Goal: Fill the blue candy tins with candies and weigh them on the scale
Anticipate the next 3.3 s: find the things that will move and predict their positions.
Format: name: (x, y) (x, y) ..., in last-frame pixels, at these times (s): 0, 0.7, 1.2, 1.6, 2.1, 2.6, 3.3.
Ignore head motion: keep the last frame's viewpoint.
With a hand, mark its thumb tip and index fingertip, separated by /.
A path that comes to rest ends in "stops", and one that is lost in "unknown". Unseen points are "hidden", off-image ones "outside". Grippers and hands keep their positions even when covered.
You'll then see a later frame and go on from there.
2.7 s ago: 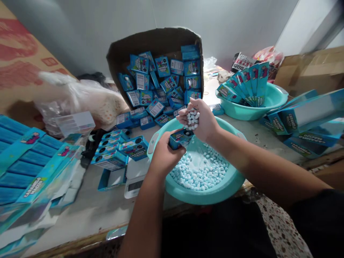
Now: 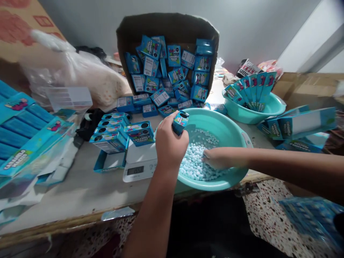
blue candy tin: (181, 122) (176, 118) (184, 120) (180, 117) (198, 132) (195, 131) (193, 129)
handful of blue and white candies: hidden hidden hidden (191, 143) (210, 107) (209, 112) (208, 113)
left hand: (180, 131)/(179, 111) (178, 128)/(174, 108) (183, 128)/(182, 110) (183, 125)/(180, 107) (195, 141)/(202, 127) (195, 140)/(199, 123) (195, 138)/(198, 121)
right hand: (198, 160)/(204, 161) (175, 165)/(171, 162) (179, 155)/(173, 166) (185, 130)/(180, 130) (213, 98)/(212, 97) (215, 97)/(214, 100) (210, 98)/(209, 103)

